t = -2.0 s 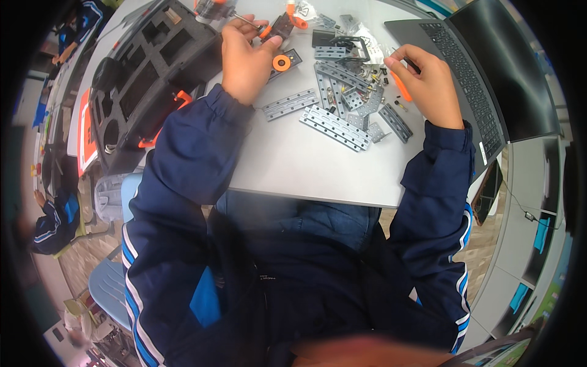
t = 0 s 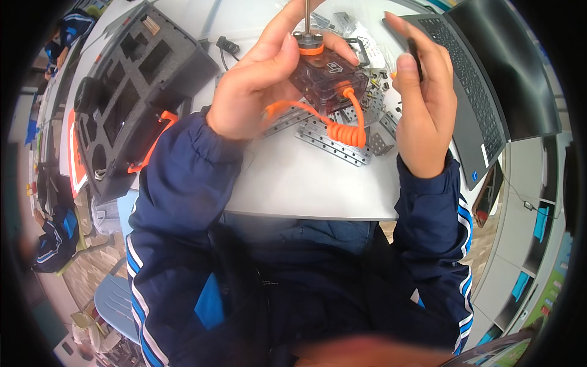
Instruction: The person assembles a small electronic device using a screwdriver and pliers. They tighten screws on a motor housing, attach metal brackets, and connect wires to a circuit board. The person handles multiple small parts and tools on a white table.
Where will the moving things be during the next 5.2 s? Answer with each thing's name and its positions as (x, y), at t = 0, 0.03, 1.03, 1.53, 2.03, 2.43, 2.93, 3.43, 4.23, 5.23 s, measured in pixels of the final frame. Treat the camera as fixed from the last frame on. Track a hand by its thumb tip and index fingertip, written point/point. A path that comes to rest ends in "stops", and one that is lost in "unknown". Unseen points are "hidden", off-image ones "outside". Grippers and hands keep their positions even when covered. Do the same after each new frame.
thin black screwdriver: (414, 53) (411, 53) (360, 70) (359, 70) (354, 66) (353, 56) (355, 52) (353, 56) (352, 56) (353, 63)
left hand: (293, 30)/(315, 3) (295, 30)/(313, 5) (303, 46)/(325, 39) (308, 51)/(332, 40) (301, 47)/(320, 37) (295, 40)/(314, 31) (290, 38)/(306, 11) (287, 41)/(297, 7) (290, 43)/(295, 6) (297, 47)/(304, 12)
right hand: (396, 62)/(394, 28) (400, 54)/(394, 21) (361, 76)/(367, 72) (362, 77)/(364, 65) (371, 75)/(352, 50) (377, 64)/(368, 49) (381, 58)/(369, 68) (372, 74)/(374, 53) (373, 60)/(372, 58) (359, 77)/(368, 80)

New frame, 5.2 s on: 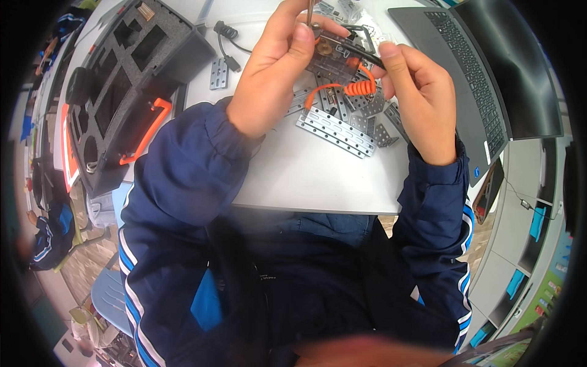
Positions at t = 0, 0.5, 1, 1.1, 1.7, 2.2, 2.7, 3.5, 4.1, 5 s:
dark motor and shaft assembly with orange coiled cable: (334, 56) (334, 56) (334, 57) (334, 58) (335, 58) (330, 52) (342, 64) (348, 84) (346, 69) (333, 52)
thin black screwdriver: (359, 50) (358, 53) (357, 50) (359, 50) (359, 51) (384, 44) (385, 49) (385, 57) (406, 40) (359, 41)
left hand: (300, 31)/outside (302, 30)/outside (302, 31)/outside (300, 29)/outside (301, 29)/outside (295, 20)/outside (311, 35)/(317, 4) (329, 54)/(343, 34) (316, 42)/(329, 11) (294, 18)/outside
right hand: (364, 65)/(374, 69) (362, 61)/(368, 55) (368, 55)/(365, 41) (370, 55)/(361, 43) (374, 60)/(370, 36) (393, 54)/(393, 36) (395, 44)/(384, 32) (353, 66)/(356, 56) (415, 40)/(393, 29) (387, 55)/(378, 39)

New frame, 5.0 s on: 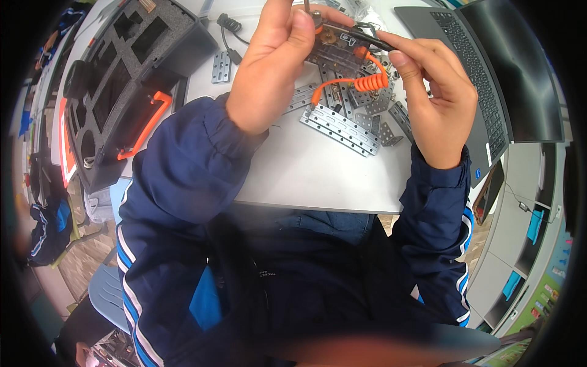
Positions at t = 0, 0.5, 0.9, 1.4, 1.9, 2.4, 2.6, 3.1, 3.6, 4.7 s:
left hand: (301, 12)/outside (301, 13)/outside (305, 21)/outside (305, 20)/outside (308, 25)/outside (310, 26)/outside (310, 26)/outside (307, 25)/outside (311, 25)/outside (312, 27)/outside
right hand: (394, 53)/(385, 37) (395, 52)/(387, 39) (395, 54)/(390, 42) (390, 64)/(392, 44) (391, 48)/(388, 34) (381, 56)/(378, 45) (385, 57)/(384, 44) (388, 56)/(387, 34) (380, 54)/(373, 38) (388, 61)/(377, 41)

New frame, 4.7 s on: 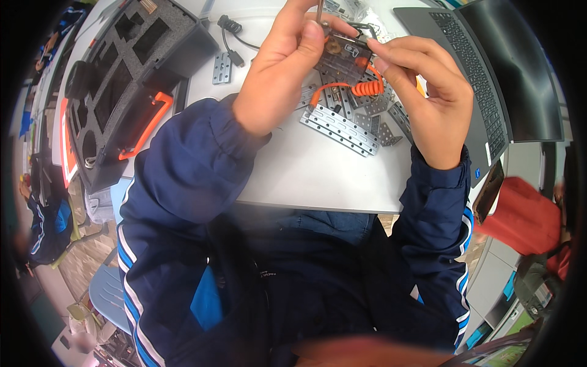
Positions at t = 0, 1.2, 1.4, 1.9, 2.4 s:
dark motor and shaft assembly with orange coiled cable: (343, 57) (345, 62) (345, 68) (347, 75) (347, 75)
thin black screwdriver: (369, 46) hidden hidden (394, 63) hidden
left hand: (312, 28)/outside (317, 32)/(323, 2) (321, 37)/(327, 9) (325, 43)/(339, 22) (327, 50)/(338, 22)
right hand: (387, 62)/(376, 42) (409, 43)/(379, 35) (360, 54)/(362, 41) (349, 57)/(352, 45) (351, 61)/(355, 49)

